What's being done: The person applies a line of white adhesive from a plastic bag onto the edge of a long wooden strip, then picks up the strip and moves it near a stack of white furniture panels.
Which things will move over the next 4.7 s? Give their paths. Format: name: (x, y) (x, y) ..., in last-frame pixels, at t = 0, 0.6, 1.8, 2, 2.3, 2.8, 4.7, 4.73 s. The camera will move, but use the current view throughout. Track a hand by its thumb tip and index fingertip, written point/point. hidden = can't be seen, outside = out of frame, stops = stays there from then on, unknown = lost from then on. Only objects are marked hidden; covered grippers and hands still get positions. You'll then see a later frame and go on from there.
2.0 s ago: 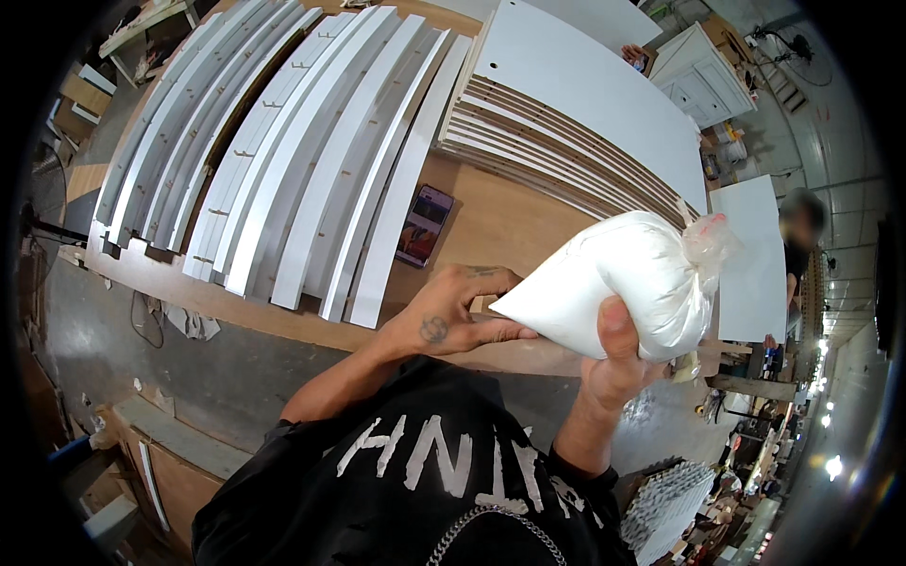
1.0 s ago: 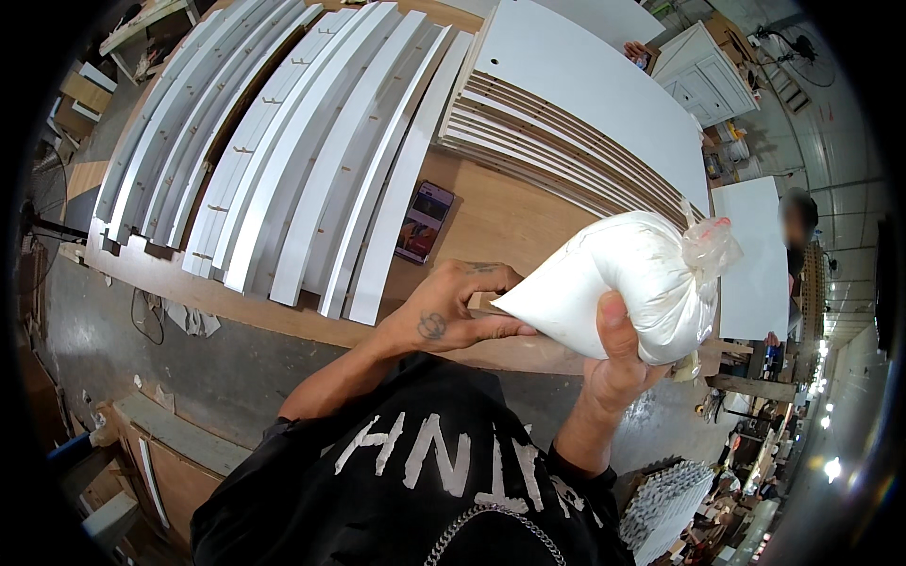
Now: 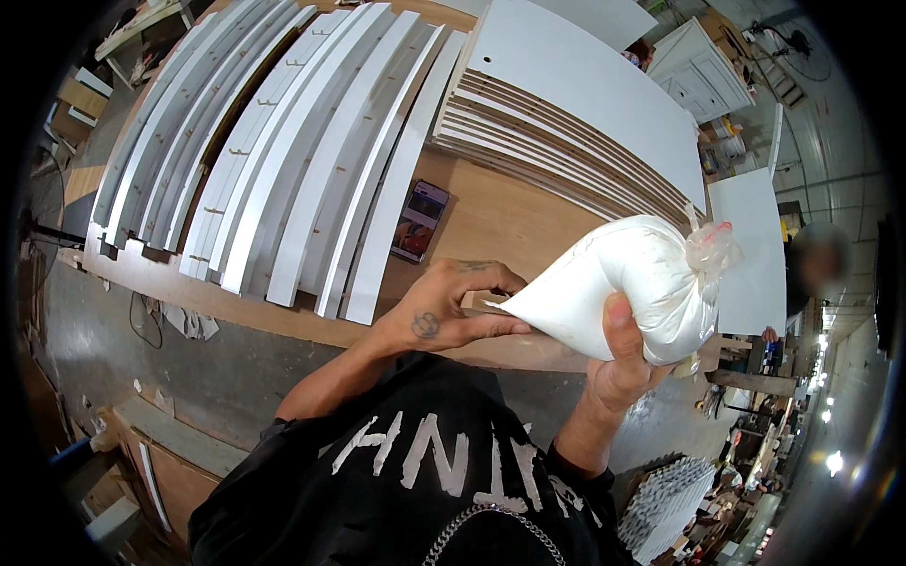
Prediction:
plastic bag of white glue: (627, 286) (643, 297) (682, 320) (689, 324) (696, 331) (706, 339) (728, 362) (729, 362)
white panel with long wooden edge: (542, 340) (540, 332) (572, 325) (579, 326) (587, 325) (592, 327) (610, 330) (610, 330)
left hand: (523, 338)/(529, 303) (520, 337)/(526, 307) (517, 333)/(518, 307) (516, 335)/(517, 310) (516, 332)/(516, 307) (511, 330)/(511, 303) (505, 324)/(501, 295) (505, 324)/(501, 295)
right hand: (600, 306)/(670, 256) (626, 312)/(683, 272) (670, 327)/(711, 299) (678, 330)/(714, 304) (687, 335)/(719, 313) (699, 340)/(726, 325) (735, 360)/(752, 355) (735, 360)/(752, 355)

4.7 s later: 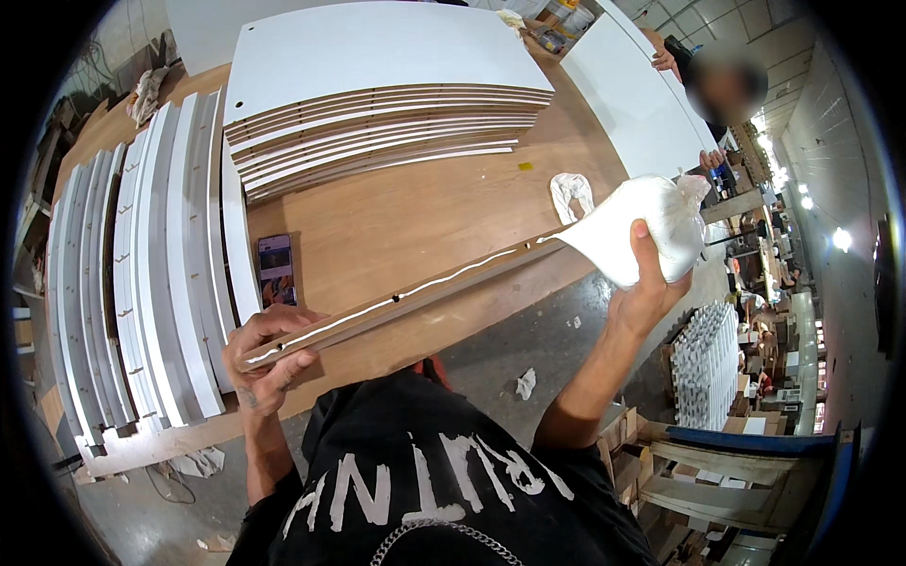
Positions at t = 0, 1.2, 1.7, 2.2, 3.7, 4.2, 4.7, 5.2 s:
plastic bag of white glue: (637, 231) (664, 222) (694, 203) (681, 155) (670, 175) (662, 168) stops
white panel with long wooden edge: (446, 287) (447, 284) (448, 285) (414, 284) (452, 304) stops
left hand: (317, 353)/(302, 327) (313, 356)/(296, 329) (200, 406)/(277, 332) (164, 417)/(184, 341) (686, 200)/(711, 177) (679, 189)/(712, 166) (661, 217)/(651, 185) (267, 523)/(254, 517)
right hand: (641, 225)/(666, 206) (668, 214)/(689, 205) (715, 209)/(705, 192) (705, 159)/(686, 141) (693, 176)/(670, 155) (688, 169)/(664, 151) stops

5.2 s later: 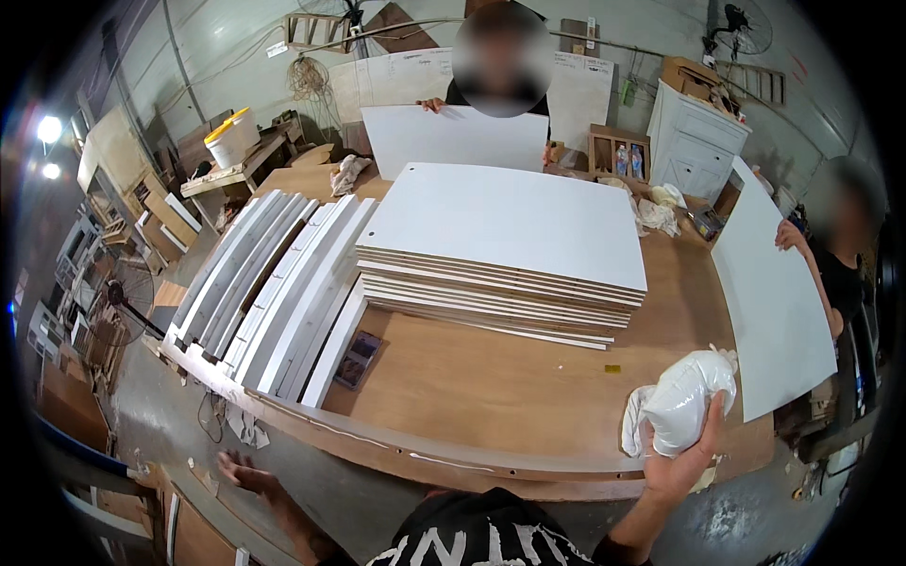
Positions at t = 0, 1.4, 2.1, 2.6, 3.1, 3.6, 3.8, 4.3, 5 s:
plastic bag of white glue: (689, 399) (691, 394) (698, 397) (705, 403) (712, 395) (716, 390) stops
left hand: (224, 460)/(223, 456) (350, 452)/(367, 441) (399, 495)/(399, 487) (260, 451)/(264, 448) (384, 464)/(368, 430) (444, 496)/(434, 452) (435, 487)/(412, 437) (461, 505)/(436, 443) (426, 488)/(393, 429)
right hand: (723, 401)/(707, 380) (728, 397)/(715, 380) (731, 394)/(714, 379) (728, 401)/(720, 377) (735, 393)/(719, 366) (737, 391)/(720, 362) stops

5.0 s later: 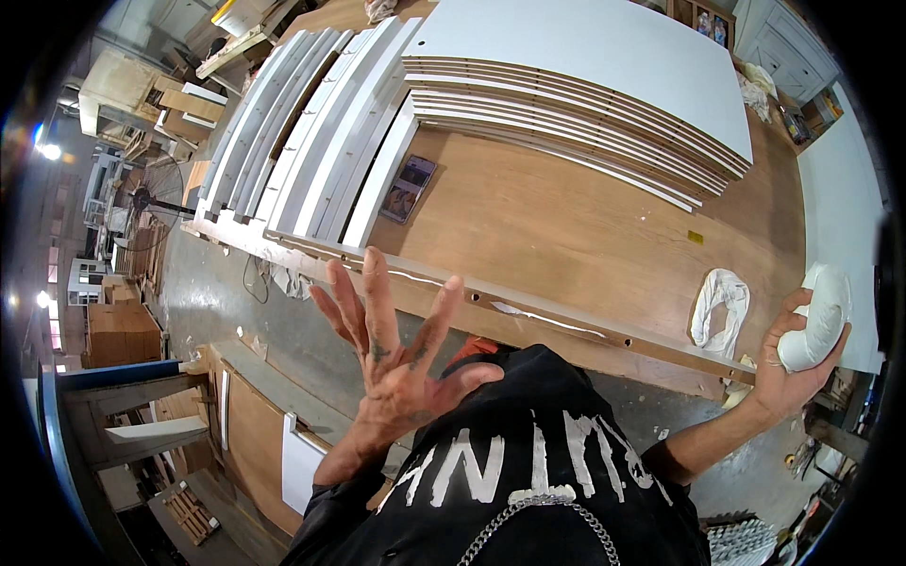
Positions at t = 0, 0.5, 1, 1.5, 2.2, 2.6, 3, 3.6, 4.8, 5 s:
plastic bag of white glue: (820, 318) (820, 320) (820, 320) (821, 319) (820, 318) (814, 315) (814, 309) (815, 309) (809, 283) (810, 284)
left hand: (499, 372)/(461, 284) (516, 382)/(484, 294) (539, 403)/(515, 308) (503, 376)/(434, 235) (553, 431)/(483, 216) (615, 469)/(643, 298) (579, 446)/(635, 366) (593, 420)/(626, 340) (626, 396)/(620, 302) (644, 397)/(634, 308)
right hand: (836, 335)/(828, 288) (837, 335)/(828, 290) (836, 336)/(828, 290) (836, 337)/(829, 290) (837, 337)/(829, 288) (836, 337)/(827, 290) (835, 330)/(828, 286) (836, 331)/(831, 291) (824, 298)/(832, 268) (828, 298)/(830, 269)

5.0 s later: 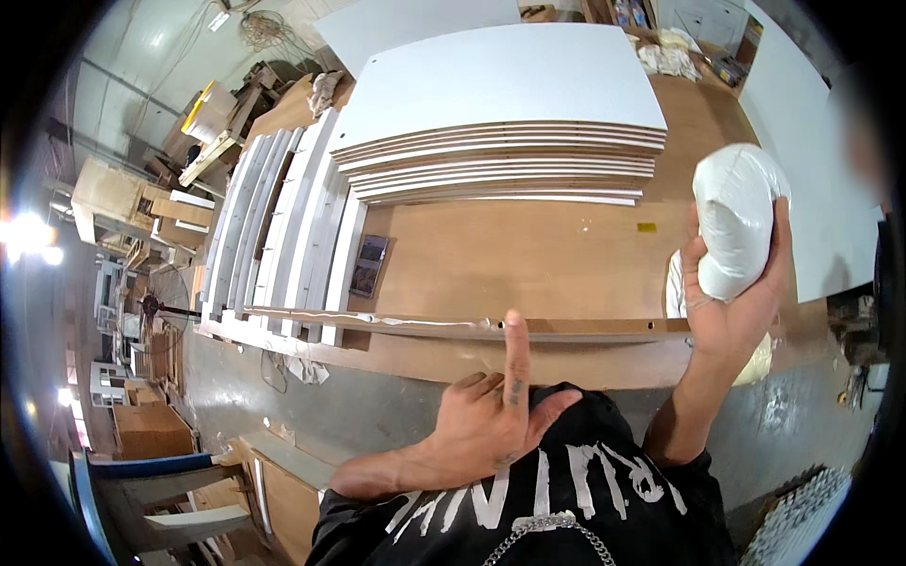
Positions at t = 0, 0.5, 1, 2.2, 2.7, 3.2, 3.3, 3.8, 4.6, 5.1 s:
plastic bag of white glue: (738, 219) (740, 224) (733, 222) (777, 293) (777, 292) (777, 283) (777, 287) (774, 292) (799, 287) (808, 304)
white panel with long wooden edge: (474, 327) (474, 327) (474, 327) (508, 345) (511, 344) (508, 348) (506, 349) (518, 353) (501, 322) (495, 319)
left hand: (566, 404)/(512, 322) (396, 317)/(501, 277) (569, 413)/(576, 343) (272, 291)/(279, 290) (281, 281)/(287, 288) (264, 293)/(281, 310) (266, 290)/(281, 305) (269, 297)/(280, 303) (268, 270)/(294, 268) (265, 264)/(299, 255)
right hand: (761, 223)/(763, 189) (784, 227)/(767, 195) (776, 221)/(754, 191) (816, 312)/(800, 269) (811, 303)/(803, 264) (788, 302)/(813, 265) (793, 302)/(811, 264) (800, 303)/(807, 266) (830, 311)/(815, 224) (853, 326)/(827, 207)

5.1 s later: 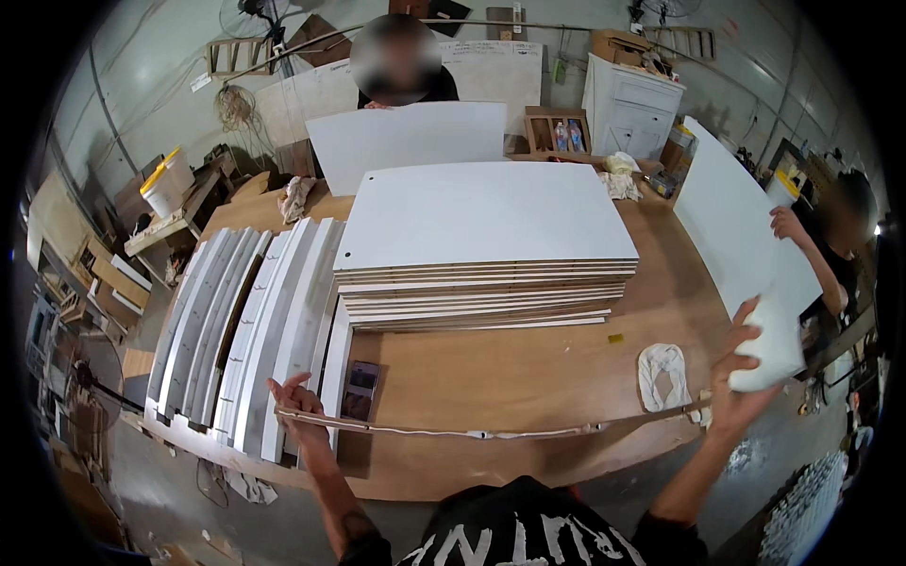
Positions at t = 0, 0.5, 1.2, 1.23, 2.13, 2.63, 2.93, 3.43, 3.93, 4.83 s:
plastic bag of white glue: (769, 344) (780, 309) (706, 373) stops
white panel with long wooden edge: (510, 436) (507, 429) (504, 432) (502, 432) (494, 429) stops
left hand: (268, 387)/(305, 381) (266, 384)/(298, 380) (272, 369)/(293, 370) (272, 369)/(293, 371) (278, 372)/(290, 387) (283, 373)/(293, 381) (283, 375)/(293, 381) (288, 378)/(294, 377) (298, 378)/(291, 369) (269, 375)/(287, 390)
right hand: (798, 340)/(772, 291) (803, 337)/(773, 276) (735, 378)/(730, 340) (734, 378)/(729, 341) (744, 376)/(734, 350) stops

